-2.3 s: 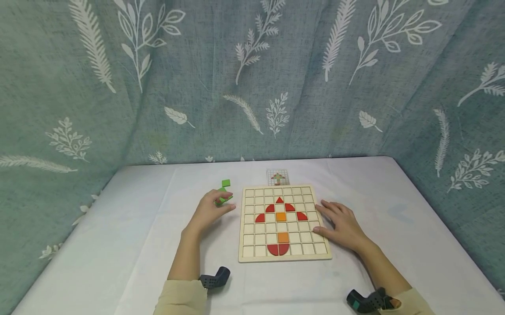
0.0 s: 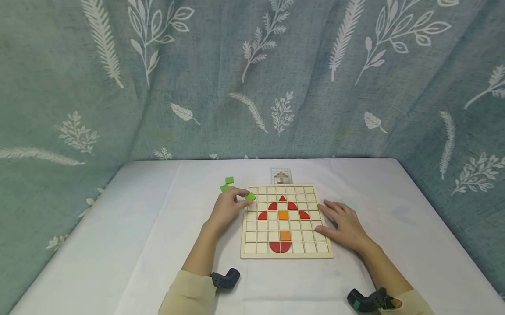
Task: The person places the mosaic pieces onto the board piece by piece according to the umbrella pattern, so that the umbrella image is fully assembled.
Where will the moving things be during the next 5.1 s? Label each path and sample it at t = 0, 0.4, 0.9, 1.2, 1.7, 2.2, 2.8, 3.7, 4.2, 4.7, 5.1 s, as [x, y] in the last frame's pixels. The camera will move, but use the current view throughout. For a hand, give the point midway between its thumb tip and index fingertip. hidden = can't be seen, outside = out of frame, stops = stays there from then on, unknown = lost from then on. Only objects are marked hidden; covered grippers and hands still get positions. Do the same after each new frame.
green square tile: [251, 197] [265, 199] [278, 203] [283, 205] stops
green square tile: [231, 193] [231, 193] [231, 193] [231, 193] [231, 193] [231, 193] [231, 193] [231, 193] [232, 193] [237, 197] [245, 197]
left hand: [242, 197] [256, 200] [271, 203] [274, 204] [272, 204] [273, 203] [261, 197] [227, 191] [224, 192] [229, 194] [238, 196]

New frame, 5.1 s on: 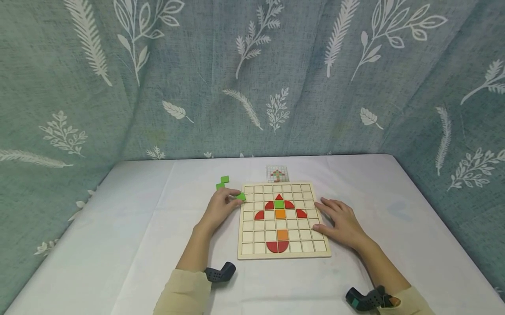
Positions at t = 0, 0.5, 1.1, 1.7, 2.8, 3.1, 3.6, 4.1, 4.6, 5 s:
green square tile: [241, 197] [253, 203] [268, 210] [282, 214] [290, 213] stops
left hand: [233, 196] [245, 202] [260, 210] [274, 213] [279, 212] [281, 213] [280, 212] [267, 204] [246, 196] [227, 192]

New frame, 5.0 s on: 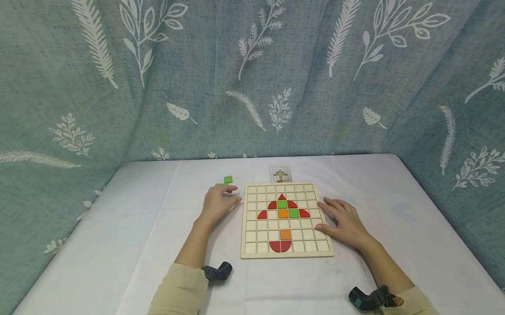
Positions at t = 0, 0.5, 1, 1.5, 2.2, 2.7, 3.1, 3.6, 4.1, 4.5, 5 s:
green square tile: [224, 186] [224, 186] [228, 192] [234, 200] [243, 203] [255, 207] [270, 214] [283, 221] stops
left hand: [230, 192] [217, 187] [219, 191] [224, 198] [234, 203] [246, 208] [261, 214] [274, 222] [273, 222] [274, 223] [270, 214]

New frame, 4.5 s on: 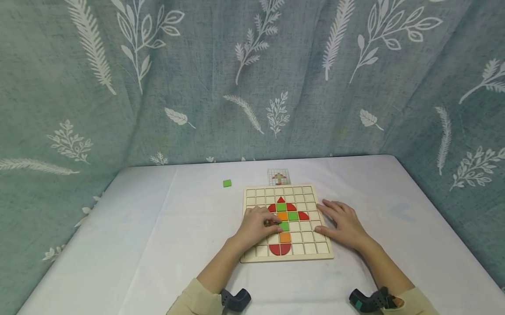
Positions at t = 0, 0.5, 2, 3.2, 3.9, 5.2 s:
green square tile: [227, 183] [227, 183] [227, 183] [232, 193] [234, 203] hidden
left hand: [273, 225] [269, 217] [217, 188] [221, 191] [224, 203] unknown

